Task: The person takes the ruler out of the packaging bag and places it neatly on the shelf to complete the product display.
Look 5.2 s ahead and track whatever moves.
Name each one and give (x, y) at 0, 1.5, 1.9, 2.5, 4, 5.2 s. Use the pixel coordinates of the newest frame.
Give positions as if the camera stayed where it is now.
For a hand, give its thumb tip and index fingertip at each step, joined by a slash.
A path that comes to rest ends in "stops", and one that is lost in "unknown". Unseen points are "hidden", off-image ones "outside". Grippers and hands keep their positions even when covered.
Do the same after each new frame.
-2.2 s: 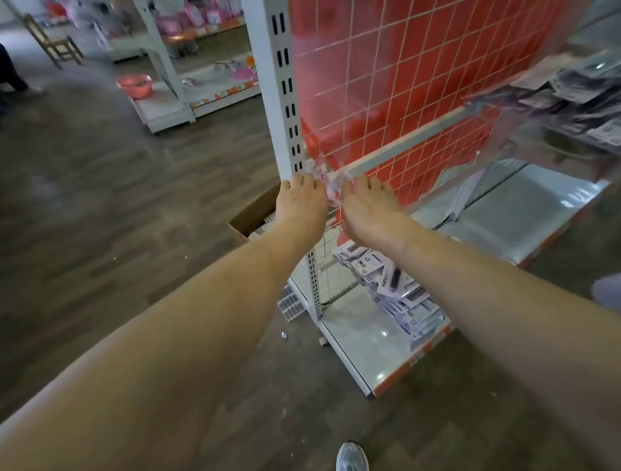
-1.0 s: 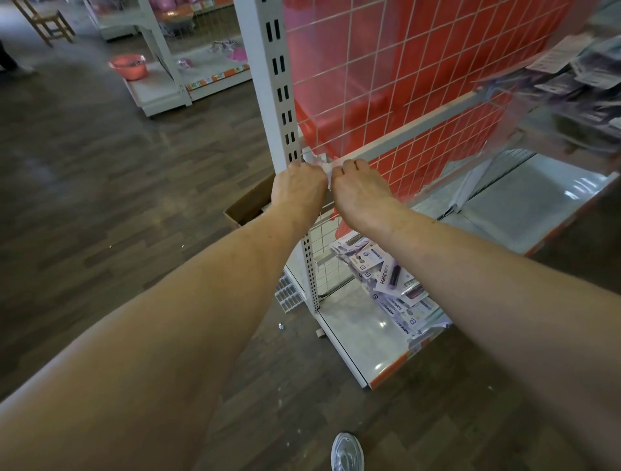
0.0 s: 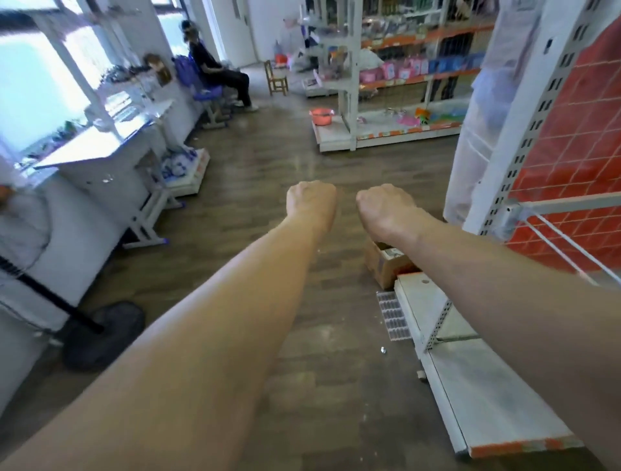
left hand: (313, 199)/(321, 193) (191, 137)/(197, 139) (191, 109)/(196, 109) (199, 93)/(201, 94) (224, 67)/(225, 67) (253, 43)/(254, 44)
right hand: (369, 203)/(362, 205) (234, 129)/(229, 133) (224, 106)/(221, 110) (226, 90)/(222, 93) (241, 61)/(242, 64) (265, 42)/(263, 42)

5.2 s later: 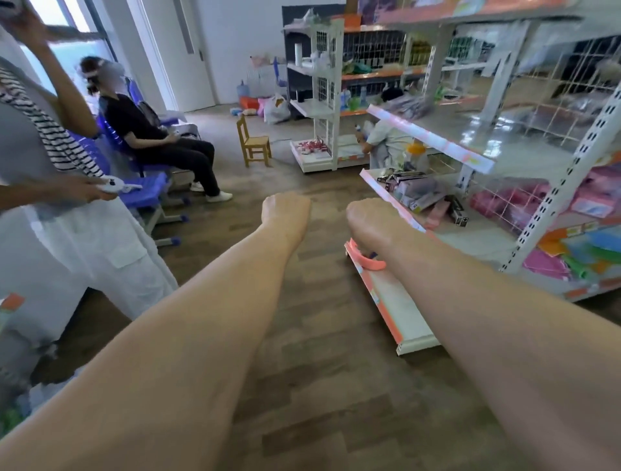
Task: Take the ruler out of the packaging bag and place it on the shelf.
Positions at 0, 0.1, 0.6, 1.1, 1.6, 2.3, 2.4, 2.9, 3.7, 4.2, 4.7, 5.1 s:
clear pink-printed triangle ruler: hidden hidden hidden hidden hidden hidden hidden hidden (473, 108) (463, 110) (452, 108) (451, 107)
clear pink-printed triangle ruler: hidden hidden hidden hidden hidden hidden hidden hidden (508, 111) (485, 102) (482, 110) (476, 111)
left hand: (293, 207)/(294, 206) (293, 193)/(296, 191) (328, 159)/(332, 157) (368, 124)/(373, 125) (406, 100)/(412, 100) (436, 90)/(445, 91) (445, 91)/(453, 93) (477, 103)/(482, 109) (496, 97)/(491, 102) (494, 89)/(485, 102) (468, 102)/(471, 102) (468, 100)/(468, 102)
right hand: (365, 220)/(363, 230) (360, 202)/(356, 210) (377, 165)/(374, 163) (405, 130)/(406, 128) (436, 109)/(437, 109) (452, 98)/(456, 100) (459, 97)/(463, 99) (497, 106)/(503, 106) (516, 96)/(511, 102) (481, 96)/(480, 98) (494, 100)/(497, 98) (478, 105)/(486, 105)

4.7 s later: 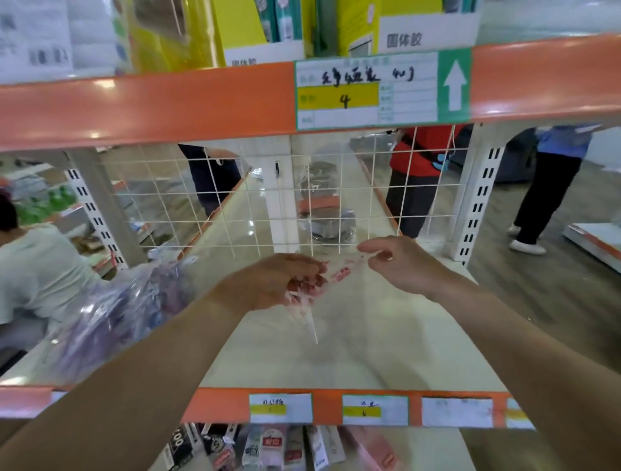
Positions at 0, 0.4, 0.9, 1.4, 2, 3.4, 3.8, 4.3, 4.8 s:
clear pink-printed triangle ruler: (303, 306) (285, 299) (258, 281) (275, 261) (304, 270) (289, 283) (293, 280) (288, 282) (288, 282)
clear pink-printed triangle ruler: (339, 272) (323, 275) (300, 288) (290, 287) (299, 290) (292, 290) (295, 285) stops
left hand: (318, 276)/(324, 275) (304, 268)/(304, 270) (247, 250)/(253, 250) (267, 237)/(272, 237) (281, 274)/(282, 263) (272, 286)/(269, 283) (275, 281)/(271, 280) (260, 275)/(258, 265) (151, 280)/(155, 281)
right hand: (369, 257)/(355, 247) (344, 276)/(342, 262) (329, 284)/(332, 286) (295, 260)/(295, 272) (331, 273)/(320, 259) (310, 286)/(313, 283) (314, 282)/(317, 277) (296, 275)/(304, 264) (191, 311)/(201, 314)

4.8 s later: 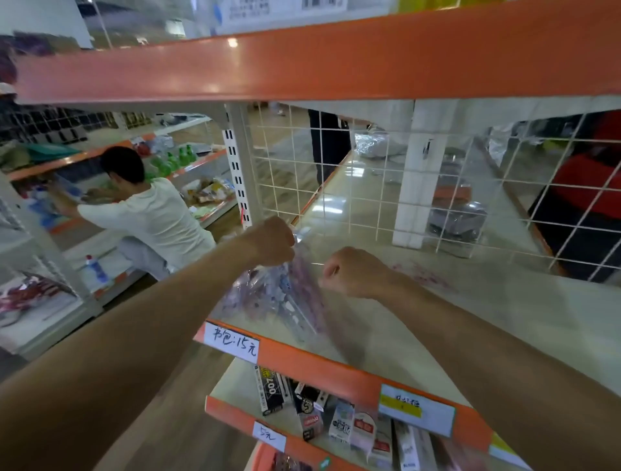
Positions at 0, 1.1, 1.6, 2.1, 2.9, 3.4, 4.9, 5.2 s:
clear plastic bag of rulers: (275, 289) (259, 288) (265, 283) (270, 283) (266, 269) stops
clear blue-printed triangle ruler: hidden hidden hidden hidden (395, 263) (435, 274) (419, 293) (419, 293)
clear straight ruler: hidden hidden hidden hidden (348, 231) (420, 235) (409, 277) (411, 275)
left hand: (290, 244)/(289, 246) (251, 277)/(248, 267) (248, 278)/(239, 260) (248, 287)/(240, 252) (369, 247)/(358, 245) (429, 264)/(430, 268) (390, 267)/(382, 271) (397, 265)/(389, 270)
right hand: (321, 282)/(328, 287) (279, 260)/(266, 245) (281, 249)/(263, 244) (287, 252)/(288, 255) (416, 231)/(419, 236) (432, 275)/(426, 276) (444, 273)/(438, 270) (443, 269)/(440, 276)

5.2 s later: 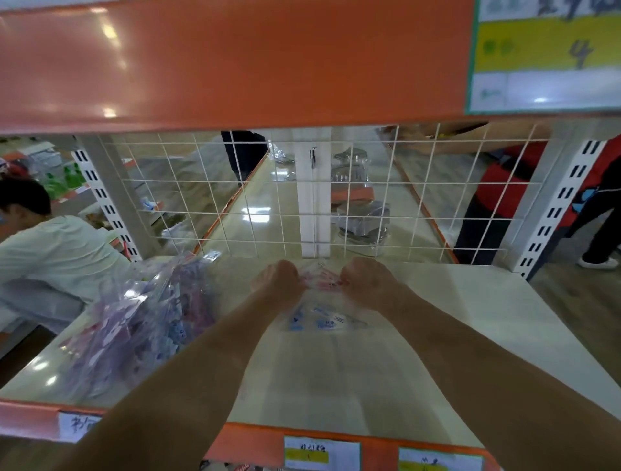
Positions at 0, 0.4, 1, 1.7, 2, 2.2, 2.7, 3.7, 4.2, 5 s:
clear straight ruler: (320, 288) (324, 298) (320, 303) (323, 273) (324, 269) (324, 271) (319, 298) (353, 289) (458, 295) (481, 280)
left hand: (306, 280)/(298, 287) (300, 293)/(294, 289) (303, 313)/(298, 301) (301, 280)/(296, 285) (313, 273)/(299, 280) (309, 273)/(299, 282) (301, 318)/(295, 307) (301, 287)/(308, 291) (401, 284)/(407, 287) (390, 261)/(392, 271)
right hand: (349, 277)/(349, 284) (342, 300)/(339, 283) (350, 308)/(346, 304) (355, 272)/(352, 280) (354, 272)/(354, 276) (354, 275)/(354, 278) (338, 317)/(341, 310) (387, 276)/(381, 269) (445, 289)/(427, 262) (491, 278)/(474, 269)

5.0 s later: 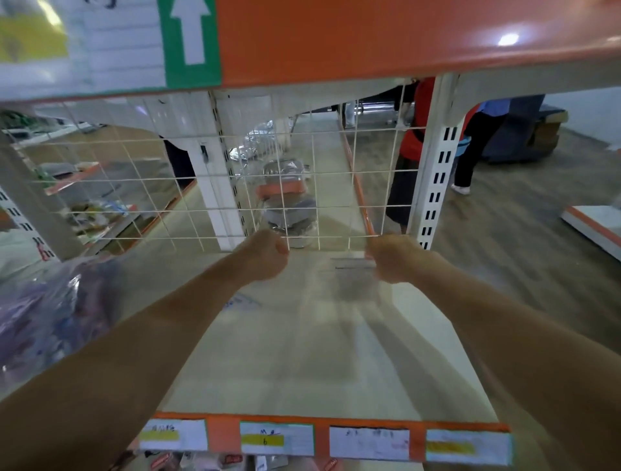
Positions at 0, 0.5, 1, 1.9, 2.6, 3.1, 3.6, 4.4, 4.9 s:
clear plastic bag of rulers: (53, 316) (53, 316) (53, 316) (36, 329) (9, 328) stops
clear straight ruler: (354, 264) (347, 267) (323, 273) (259, 288) (259, 288) (259, 288) (259, 288) (259, 288) hidden
clear pale-patterned straight ruler: hidden hidden hidden hidden (75, 336) (100, 295) outside (89, 273) (245, 273)
clear blue-printed straight ruler: hidden hidden hidden hidden (68, 367) (68, 367) (76, 344) (165, 286) (311, 282)
left hand: (280, 251)/(286, 259) (265, 265)/(270, 263) (179, 267)/(193, 260) outside/(5, 325) (29, 329)/(40, 341) (67, 299)/(70, 315) (5, 312)/(8, 321) (117, 252)/(126, 271) (270, 258)/(267, 271)
right hand: (381, 262)/(372, 255) (371, 263)/(366, 254) (245, 268)/(249, 270) (52, 368)/(76, 351) (117, 343)/(123, 349) (128, 296)/(122, 306) (73, 357)/(99, 343) (204, 293)/(201, 301) (334, 293)/(329, 274)

